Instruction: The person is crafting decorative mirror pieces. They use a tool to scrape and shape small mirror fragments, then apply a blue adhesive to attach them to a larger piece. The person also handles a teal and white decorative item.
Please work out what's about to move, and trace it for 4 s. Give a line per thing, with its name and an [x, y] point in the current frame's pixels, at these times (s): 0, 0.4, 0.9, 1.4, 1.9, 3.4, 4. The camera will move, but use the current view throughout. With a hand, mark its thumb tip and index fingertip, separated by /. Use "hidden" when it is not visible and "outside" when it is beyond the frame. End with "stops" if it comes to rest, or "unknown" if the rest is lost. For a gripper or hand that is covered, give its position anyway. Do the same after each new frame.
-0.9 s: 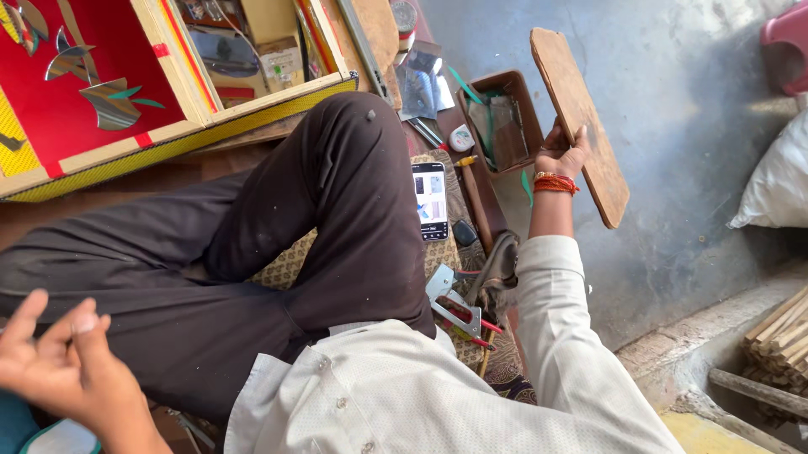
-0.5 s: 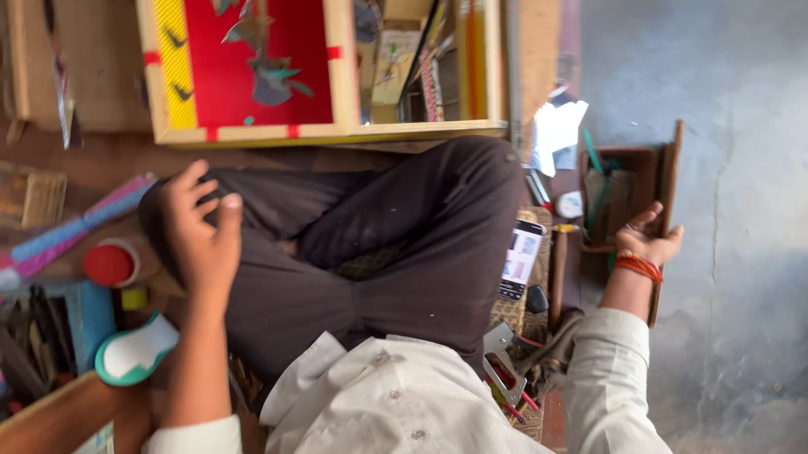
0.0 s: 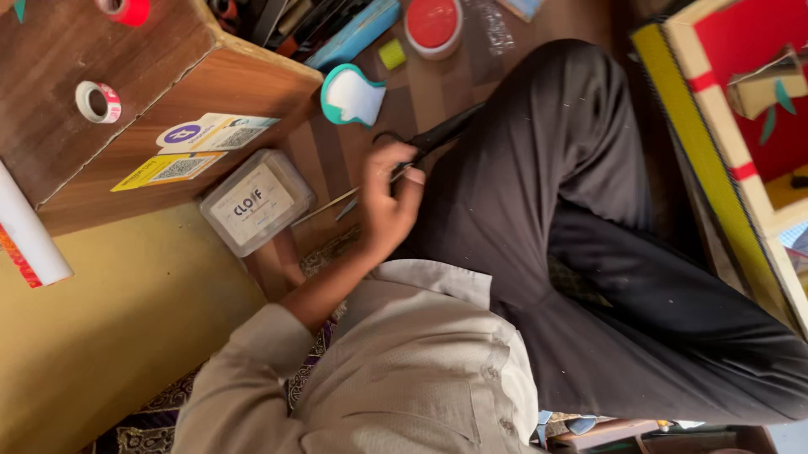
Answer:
teal and white decorative cutout: [352, 96] [352, 96] [407, 127] [516, 203] [537, 215] [557, 255] [599, 320]
left hand: [418, 160]/[405, 140] [303, 78]/[323, 75] [343, 93]/[356, 106] [474, 161]/[476, 171] [506, 176]/[506, 189] [553, 194]/[536, 223] [664, 249]/[642, 280]

